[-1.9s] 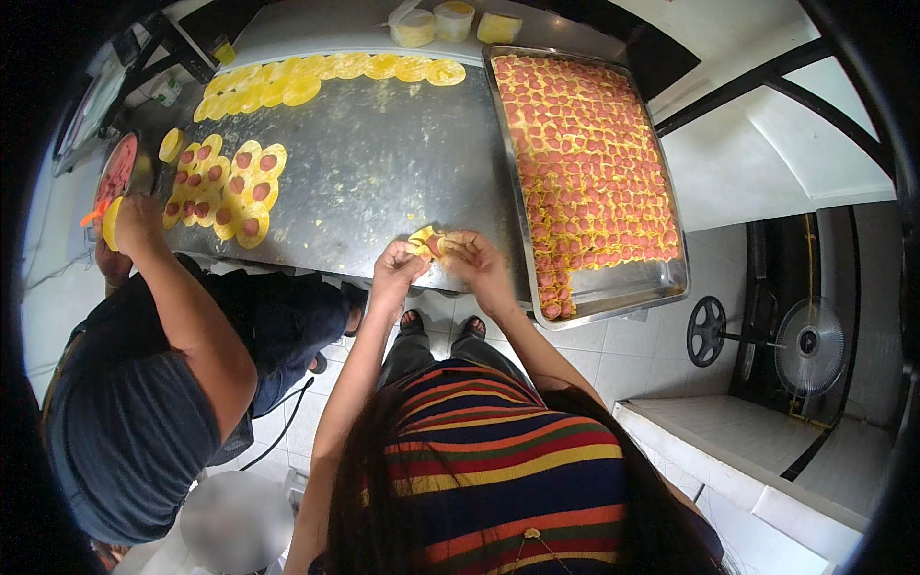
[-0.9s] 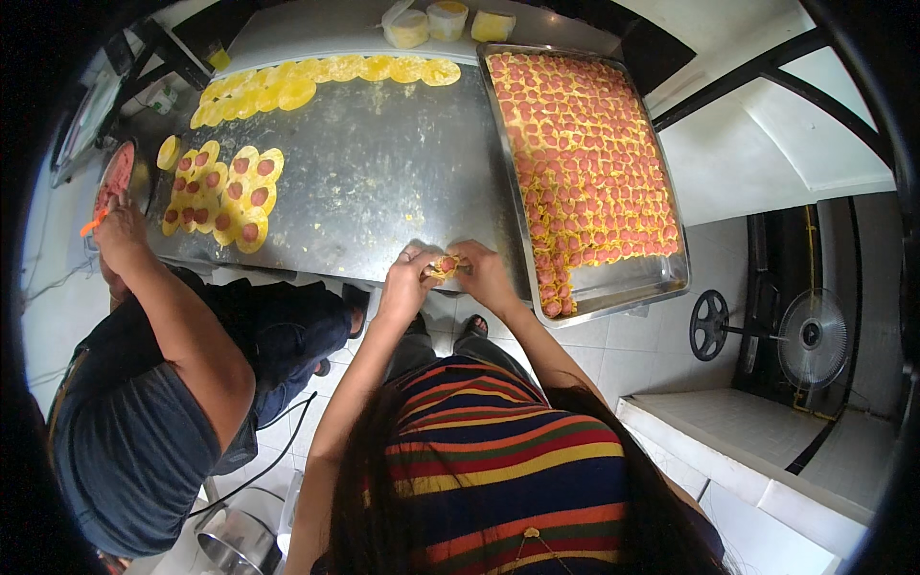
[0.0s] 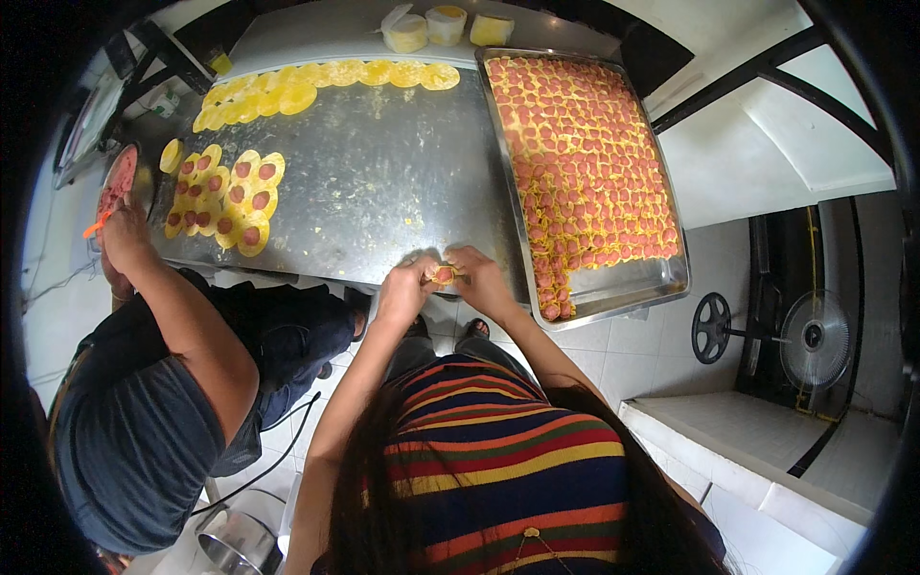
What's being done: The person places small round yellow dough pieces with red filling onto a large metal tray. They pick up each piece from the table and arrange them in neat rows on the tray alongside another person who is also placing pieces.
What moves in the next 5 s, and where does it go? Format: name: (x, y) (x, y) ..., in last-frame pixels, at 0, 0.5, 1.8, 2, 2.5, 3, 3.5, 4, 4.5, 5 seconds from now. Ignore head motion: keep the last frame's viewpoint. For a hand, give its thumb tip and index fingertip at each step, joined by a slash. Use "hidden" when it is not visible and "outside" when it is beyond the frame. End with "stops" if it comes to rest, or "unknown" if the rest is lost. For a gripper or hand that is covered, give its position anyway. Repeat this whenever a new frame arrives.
yellow dumpling with red filling: (443, 272) (444, 272) (443, 271) (441, 271) (435, 271) (451, 270) (571, 281) (571, 281) (573, 280) hidden
left hand: (439, 281)/(432, 265) (438, 282)/(433, 265) (439, 283)/(432, 267) (440, 280)/(434, 263) (432, 281)/(426, 268) (430, 286)/(431, 269) (436, 288)/(438, 274) (436, 292)/(436, 278) (439, 295)/(438, 282) (337, 244)/(327, 240)
right hand: (455, 276)/(448, 262) (454, 279)/(448, 261) (453, 274)/(447, 258) (452, 274)/(445, 257) (444, 275)/(437, 261) (459, 280)/(456, 258) (580, 289)/(581, 271) (572, 285)/(575, 270) (566, 280)/(576, 268) (576, 285)/(577, 273)

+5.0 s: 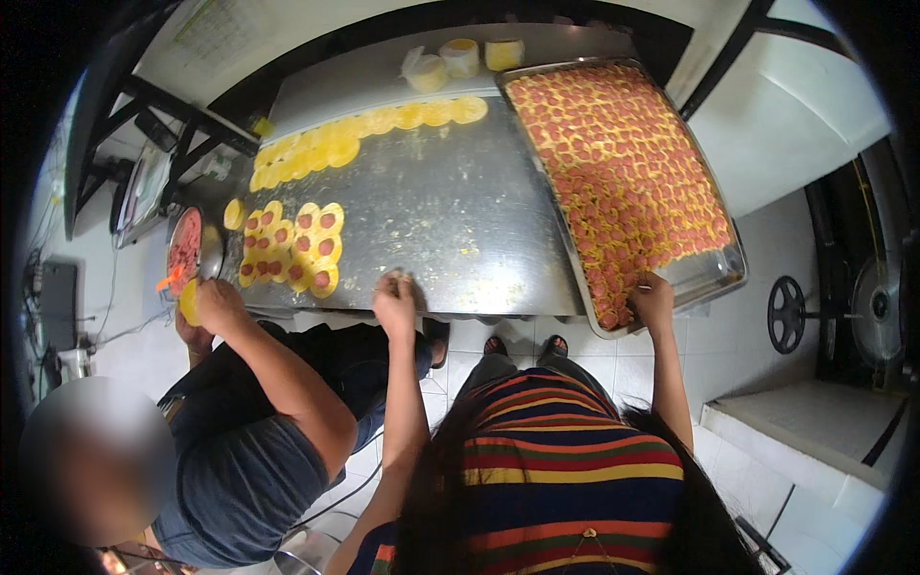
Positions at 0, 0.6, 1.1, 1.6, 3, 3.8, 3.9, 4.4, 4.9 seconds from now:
yellow dumpling with red filling: (322, 279) (321, 278) (348, 282) (468, 272) (503, 283) (507, 288) stops
left hand: (402, 280)/(392, 278) (317, 288)/(322, 293) (335, 287)/(343, 276) (444, 275)/(457, 268) (495, 289)/(491, 286) (505, 302)/(497, 285) (502, 303)/(496, 284) (496, 302)/(492, 283) (504, 305)/(497, 287)
right hand: (634, 289)/(634, 277) (635, 290)/(633, 277) (627, 290)/(625, 276) (632, 287)/(636, 275) (510, 294)/(512, 279) (523, 295)/(516, 276) (520, 297)/(512, 280) stops

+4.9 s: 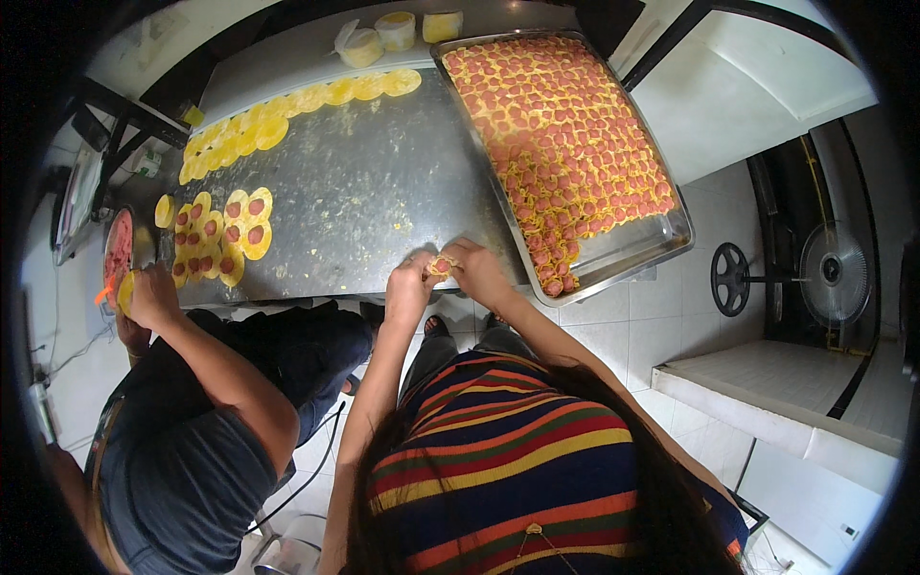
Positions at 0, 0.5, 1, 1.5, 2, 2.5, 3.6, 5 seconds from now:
yellow dumpling with red filling: (441, 264) (443, 264) (441, 267) (440, 266) (464, 259) (579, 266) hidden hidden
yellow dumpling with red filling: (256, 234) (256, 234) (256, 234) (256, 234) (256, 234) (256, 234) (256, 234) (383, 225)
left hand: (444, 279)/(435, 262) (442, 275)/(435, 262) (441, 276)/(435, 257) (442, 275)/(433, 260) (347, 264)/(338, 260) (269, 259)/(257, 278) (264, 255)/(255, 271) (357, 235)/(364, 228)
right hand: (454, 272)/(445, 256) (456, 269)/(449, 253) (453, 275)/(443, 255) (448, 271)/(444, 258) (469, 270)/(466, 251) (580, 273)/(582, 259) (582, 276)/(581, 258) (573, 273)/(573, 256)

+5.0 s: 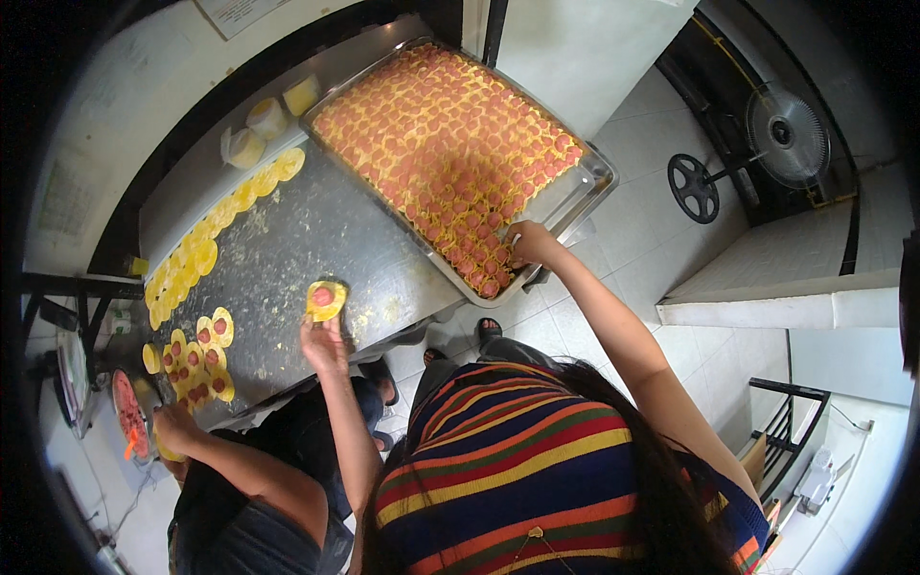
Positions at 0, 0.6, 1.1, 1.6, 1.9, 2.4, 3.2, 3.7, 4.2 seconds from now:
yellow dumpling with red filling: (323, 298) (372, 297) (387, 294) (396, 301) (392, 303) (384, 311) (381, 317) stops
left hand: (307, 316)/(312, 306) (351, 314)/(355, 305) (367, 308)/(370, 298) (382, 313)/(373, 303) (396, 310)/(386, 297) (390, 319)/(376, 316) (386, 329)/(374, 312) stops
right hand: (514, 262)/(509, 246) (516, 260)/(516, 241) (404, 277)/(402, 279) (418, 293)/(408, 285) (414, 301)/(405, 291) (405, 306)/(398, 294) (394, 316)/(381, 304) (390, 317)/(377, 305) (398, 314)/(383, 303)

